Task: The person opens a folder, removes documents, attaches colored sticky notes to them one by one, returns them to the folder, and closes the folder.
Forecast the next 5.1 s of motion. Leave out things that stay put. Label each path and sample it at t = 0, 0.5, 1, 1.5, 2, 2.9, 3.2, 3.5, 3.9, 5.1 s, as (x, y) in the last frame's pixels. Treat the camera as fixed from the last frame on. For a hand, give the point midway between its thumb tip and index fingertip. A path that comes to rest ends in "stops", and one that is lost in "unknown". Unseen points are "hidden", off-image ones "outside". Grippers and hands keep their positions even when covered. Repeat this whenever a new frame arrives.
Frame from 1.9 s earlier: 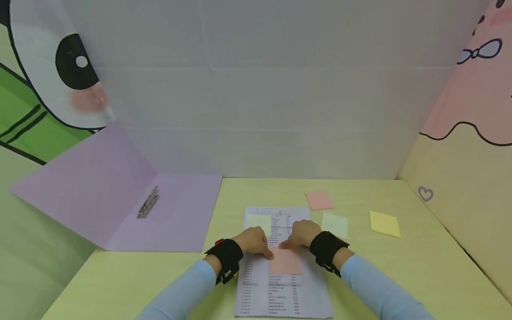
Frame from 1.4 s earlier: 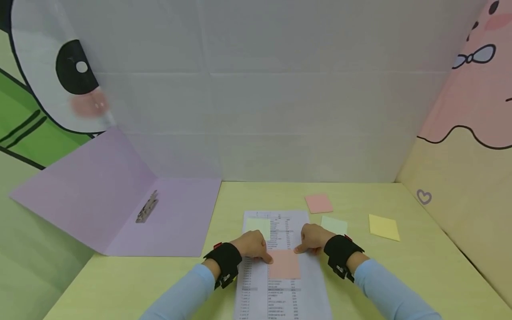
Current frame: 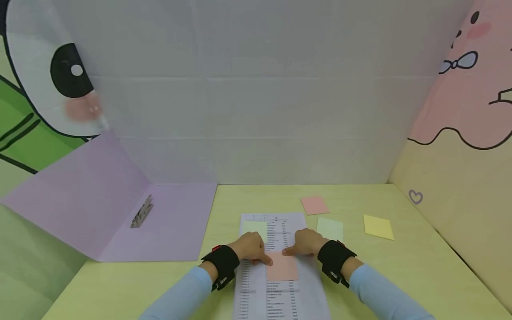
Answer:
stapled printed document: (279, 267) (279, 267) (278, 262) (275, 254) (273, 249) stops
left hand: (259, 260) (252, 276) (257, 311) (250, 295) (256, 289) (259, 281) (259, 284) (259, 274) (231, 243) (138, 239)
right hand: (283, 250) (297, 237) (306, 268) (302, 286) (299, 283) stops

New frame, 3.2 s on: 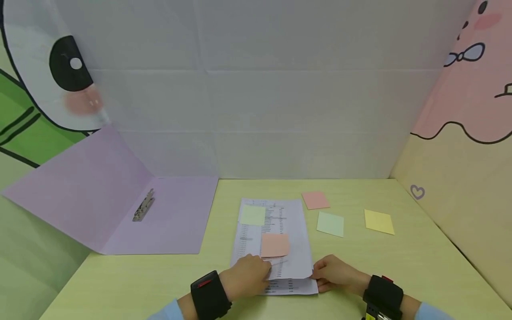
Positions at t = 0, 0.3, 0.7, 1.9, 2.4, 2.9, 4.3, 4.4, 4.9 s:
left hand: (259, 278) (260, 268) (232, 238) (139, 234) (215, 261) (236, 272) (229, 285) (230, 286) (233, 284)
right hand: (300, 277) (302, 276) (302, 276) (301, 276) (307, 270) (307, 270) (367, 220) (367, 221) (369, 216)

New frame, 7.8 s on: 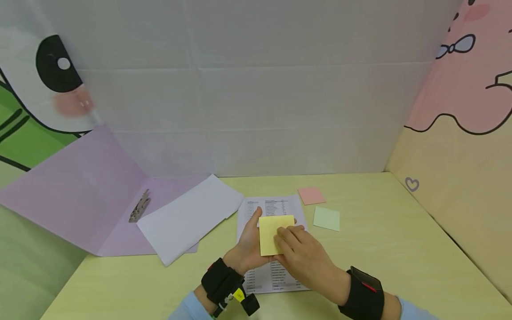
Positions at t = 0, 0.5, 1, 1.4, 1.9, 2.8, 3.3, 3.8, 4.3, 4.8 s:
yellow sticky note pad: (277, 235) (276, 237) (278, 242) (278, 242) (281, 243) (282, 245) (283, 246) (287, 246) (289, 244) (288, 240)
single yellow sticky note: hidden (276, 235) (278, 237) (278, 230) (280, 230) (280, 232) (285, 232) (289, 232) (293, 227) (297, 221)
left hand: (272, 212) (273, 217) (275, 220) (271, 224) (280, 235) (279, 234) (278, 234) (281, 235) (284, 232) (284, 229)
right hand: (268, 246) (268, 247) (273, 247) (277, 241) (273, 239) (279, 235) (281, 231) (287, 229) (292, 225) (298, 218)

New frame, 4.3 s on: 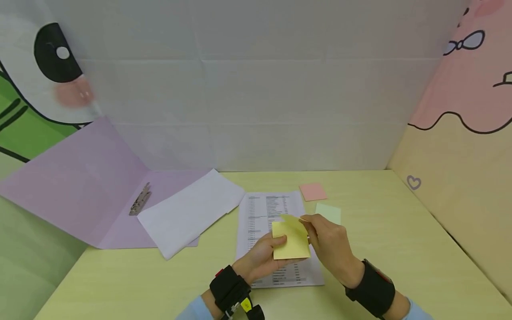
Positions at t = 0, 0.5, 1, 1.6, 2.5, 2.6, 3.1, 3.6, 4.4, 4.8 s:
yellow sticky note pad: (290, 241) (289, 237) (287, 234) (281, 227) (279, 178) stops
single yellow sticky note: (294, 224) (299, 217) (301, 214) (308, 208) (315, 211) (314, 211) (309, 212) (298, 221) (288, 239) (286, 248)
left hand: (285, 229) (285, 226) (283, 223) (275, 216) (265, 177) (264, 177) (278, 190) (268, 219) (270, 227) (265, 232)
right hand: (294, 222) (299, 215) (301, 212) (308, 207) (315, 210) (314, 210) (310, 211) (300, 220) (282, 250) (286, 231)

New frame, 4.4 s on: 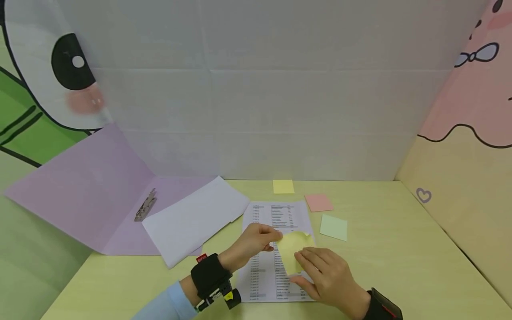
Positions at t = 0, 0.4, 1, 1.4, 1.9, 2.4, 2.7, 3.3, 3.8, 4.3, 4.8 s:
single yellow sticky note: (294, 251) (291, 261) (283, 267) (280, 242) (276, 237) stops
left hand: (275, 237) (270, 243) (263, 247) (259, 229) (258, 226) (257, 227) (257, 228) (259, 227) (257, 225) (258, 232) (258, 229)
right hand: (288, 263) (292, 242) (287, 249) (282, 229) (281, 226) (279, 229) (279, 229) (281, 227) (280, 227) (272, 229) (267, 227)

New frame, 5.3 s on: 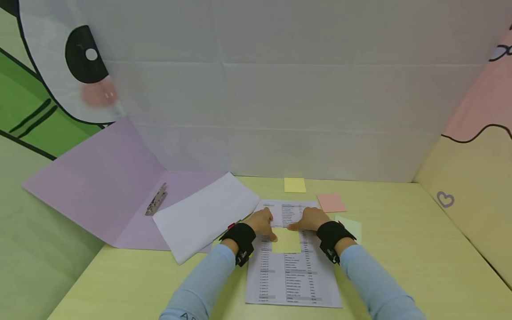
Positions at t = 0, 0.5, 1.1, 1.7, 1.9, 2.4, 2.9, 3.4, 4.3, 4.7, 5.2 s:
left hand: (267, 229) (267, 226) (271, 230) (271, 239) (272, 240) (258, 271) (256, 286) (256, 286) (162, 214) (164, 217) (165, 217)
right hand: (288, 227) (291, 229) (287, 228) (291, 232) (292, 233) (317, 229) (324, 250) unknown

